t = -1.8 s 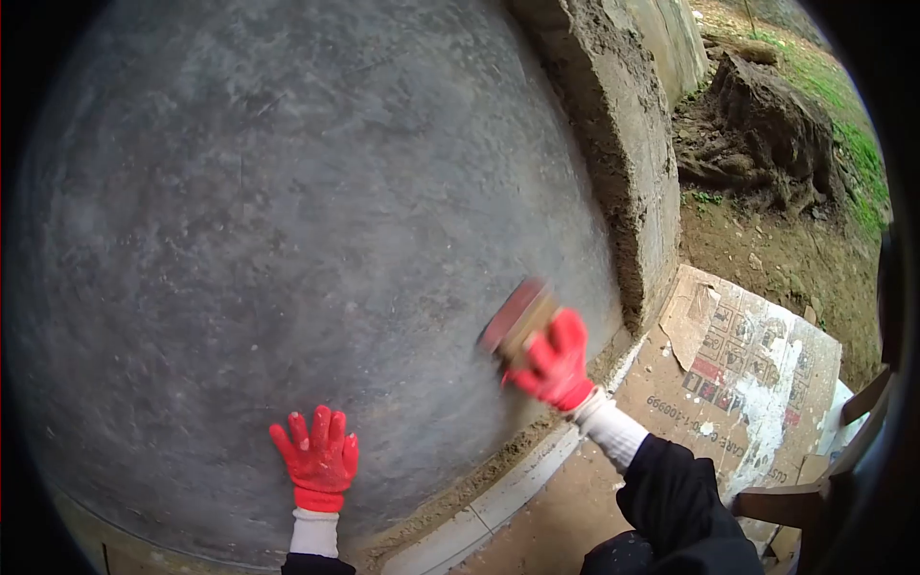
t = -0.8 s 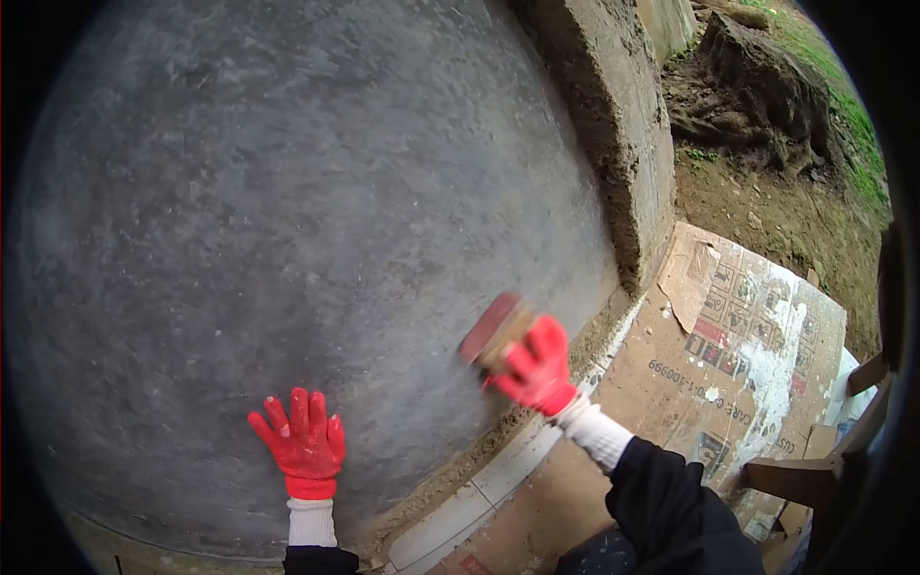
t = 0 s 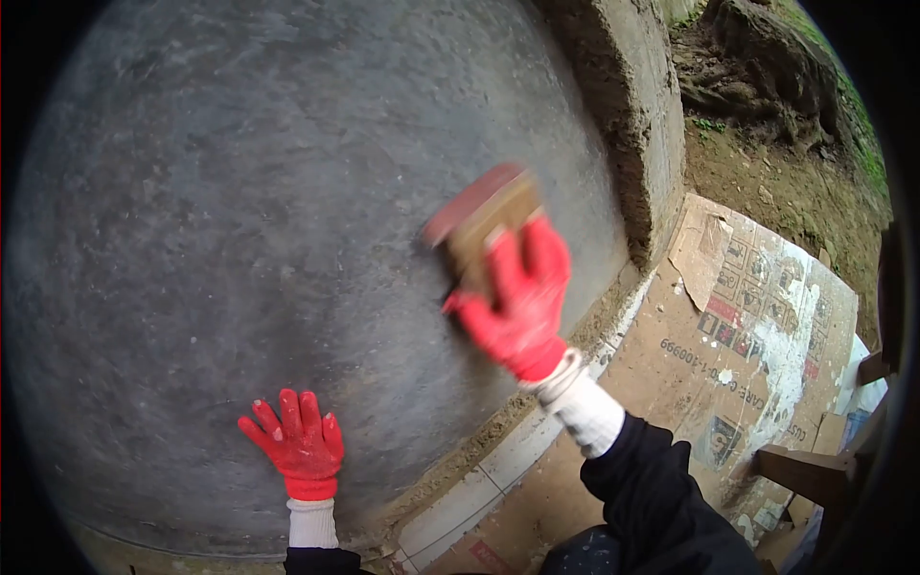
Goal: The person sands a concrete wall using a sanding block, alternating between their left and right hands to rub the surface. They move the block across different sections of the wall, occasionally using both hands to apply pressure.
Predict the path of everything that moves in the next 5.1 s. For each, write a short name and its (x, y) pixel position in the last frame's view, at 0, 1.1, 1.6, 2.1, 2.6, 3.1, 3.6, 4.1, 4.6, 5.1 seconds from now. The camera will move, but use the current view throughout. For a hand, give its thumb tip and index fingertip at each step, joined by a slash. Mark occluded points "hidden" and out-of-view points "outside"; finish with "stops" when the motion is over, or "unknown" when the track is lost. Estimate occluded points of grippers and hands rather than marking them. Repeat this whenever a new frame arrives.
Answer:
wooden sanding block: (489, 237) (453, 355) (448, 338) (541, 265) (547, 242) (509, 281) (487, 342) (414, 445) (408, 466) (359, 491)
left hand: (324, 411)/(302, 383) (324, 411)/(302, 383) (325, 412)/(303, 382) (324, 411)/(302, 382) (327, 411)/(304, 388) (322, 487)/(280, 467) (320, 553)/(282, 538) outside/(282, 560) outside/(284, 570) unknown
right hand: (468, 298)/(501, 241) (455, 384)/(456, 358) (453, 376)/(465, 350) (503, 289)/(558, 245) (513, 250)/(568, 204) (474, 288)/(527, 240) (470, 364)/(491, 339) (425, 451)/(408, 450) (421, 471)/(391, 481) (374, 491)/(343, 505)

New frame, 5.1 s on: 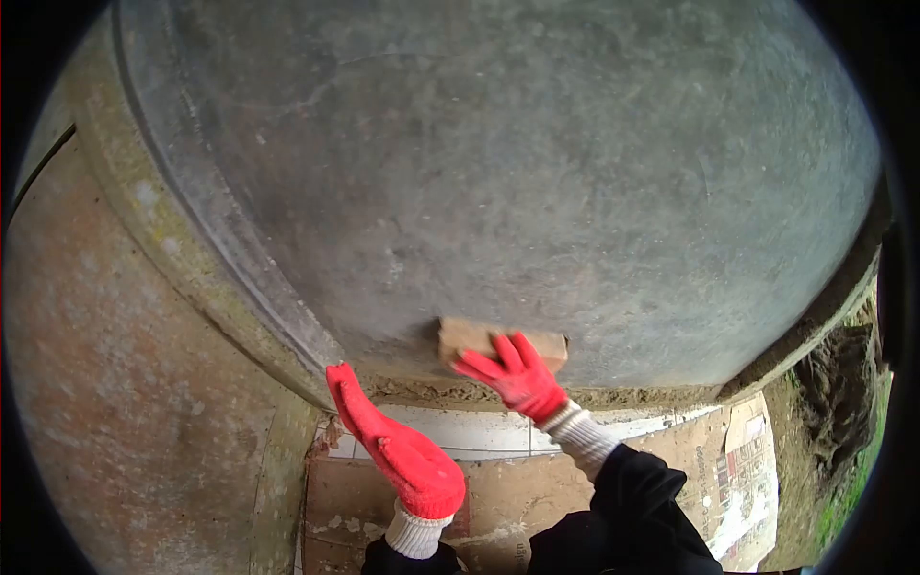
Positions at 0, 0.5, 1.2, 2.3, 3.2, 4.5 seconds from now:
wooden sanding block: (502, 346) (453, 325) (461, 345) (491, 230) (835, 246) (814, 285)
right hand: (506, 359)/(471, 345) (456, 341)/(425, 331) (457, 358)/(415, 352) (466, 296)/(423, 257) (823, 270)/(852, 240) (814, 304)/(834, 280)

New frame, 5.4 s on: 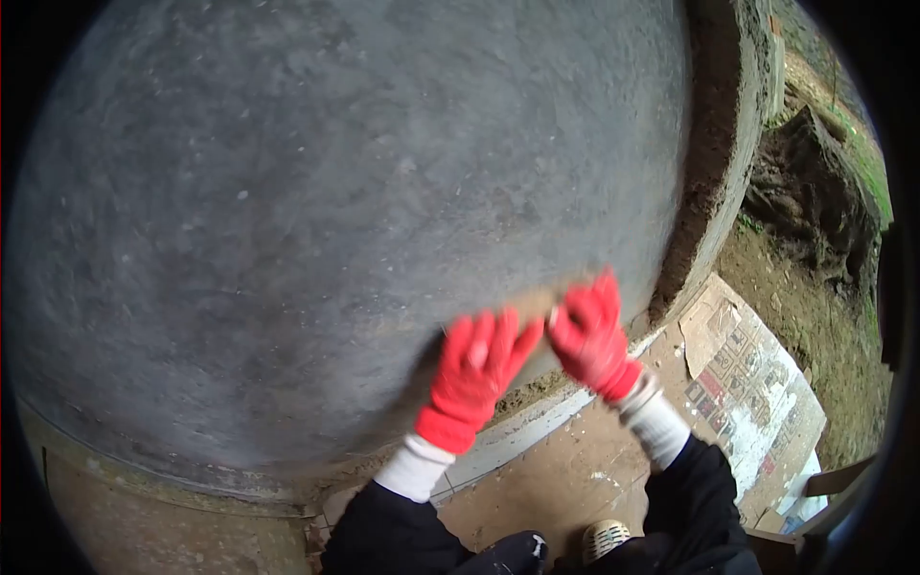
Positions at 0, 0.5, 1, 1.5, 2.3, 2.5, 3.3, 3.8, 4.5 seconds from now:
wooden sanding block: (529, 312) (449, 210) (407, 306) (437, 419) (291, 355) (298, 367) (402, 435) (308, 405) (314, 451)
left hand: (508, 329)/(530, 311) (411, 277)/(434, 221) (378, 343)/(371, 317) (415, 418)/(418, 402) (307, 403)/(254, 368) (313, 406)/(257, 371) (398, 441)/(386, 423) (313, 425)/(278, 405) (324, 458)/(298, 445)
right hand: (556, 330)/(542, 308) (513, 267)/(465, 201) (460, 339)/(417, 320) (448, 420)/(449, 395) (345, 383)/(298, 362) (351, 384)/(292, 375) (411, 440)/(404, 425) (333, 416)/(299, 410) (320, 458)/(313, 445)

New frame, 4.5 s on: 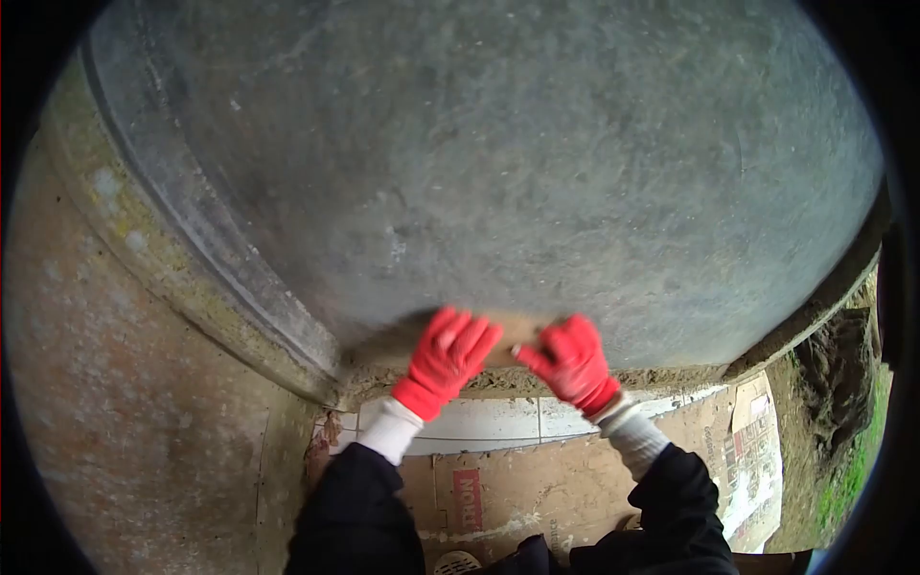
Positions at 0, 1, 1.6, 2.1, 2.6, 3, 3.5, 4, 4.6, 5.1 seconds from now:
wooden sanding block: (509, 338) (340, 215) (321, 250) (360, 283) (399, 350) (365, 298) (665, 265) hidden hidden (846, 245)
left hand: (479, 352)/(498, 322) (318, 256)/(309, 200) (311, 281)/(290, 232) (343, 309)/(329, 268) (399, 364)/(381, 329) (370, 324)/(349, 287) (610, 285)/(669, 237) (798, 204)/(828, 154) (795, 168)/(811, 128) (804, 141)/(805, 99)
right hand: (522, 349)/(541, 330) (392, 267)/(349, 243) (351, 286)/(331, 261) (385, 313)/(361, 285) (410, 356)/(397, 344) (408, 325)/(377, 308) (641, 301)/(682, 250) unknown

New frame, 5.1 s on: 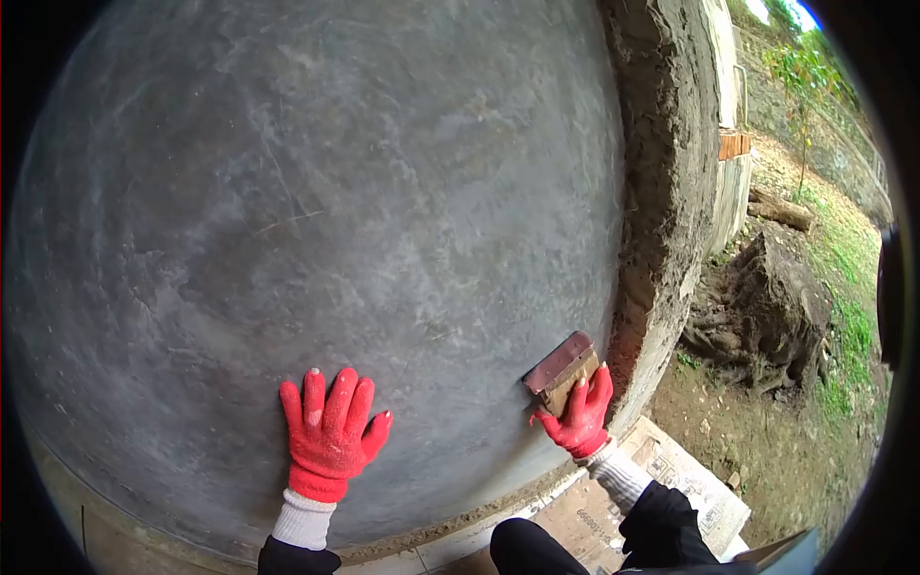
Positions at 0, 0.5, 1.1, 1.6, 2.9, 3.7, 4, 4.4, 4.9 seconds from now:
wooden sanding block: (568, 379) (542, 3) (543, 61) (569, 351) (576, 305) (574, 303) (574, 207) (565, 313) (578, 247)
left hand: (379, 412)/(355, 381) (377, 412)/(353, 387) (374, 410)/(355, 380) (298, 404)/(271, 372) unknown
right hand: (534, 399)/(582, 358) (520, 22)/outside (513, 89)/(561, 8) (534, 382)/(573, 342) (542, 334)/(583, 284) (538, 311)/(594, 265) (529, 204)/(600, 140) (530, 315)/(583, 265) (536, 267)/(589, 201)

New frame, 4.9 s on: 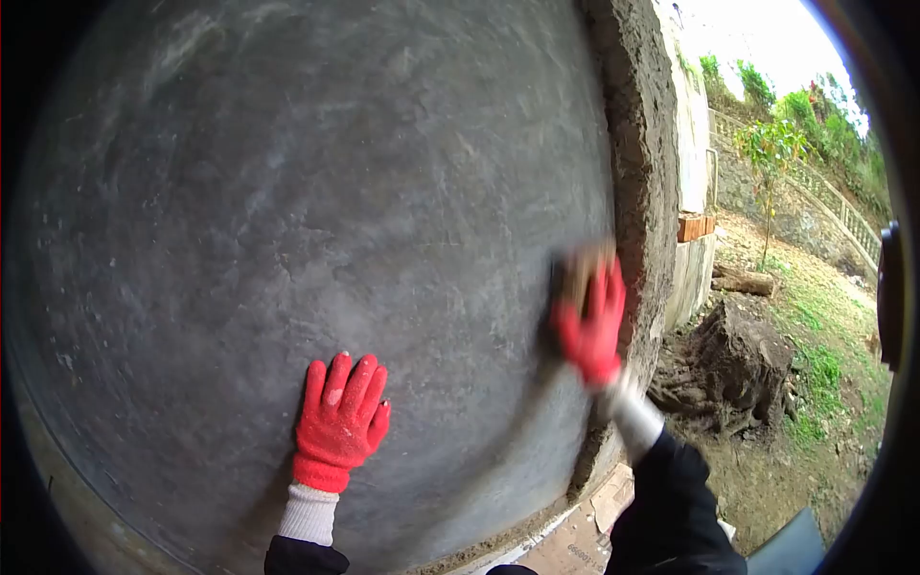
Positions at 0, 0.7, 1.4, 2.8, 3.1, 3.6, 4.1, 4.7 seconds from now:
wooden sanding block: (586, 292) (566, 219) (581, 167) (591, 162) (559, 412) (552, 182) (529, 273) (510, 356)
left hand: (382, 401)/(375, 368) (371, 409)/(364, 371) (325, 396)/(306, 353) stops
right hand: (559, 306)/(595, 263) (536, 237)/(572, 189) (557, 165)/(596, 126) (562, 156)/(602, 119) (536, 416)/(573, 387) (524, 178)/(567, 138) (499, 276)/(537, 225) (482, 398)/(513, 358)

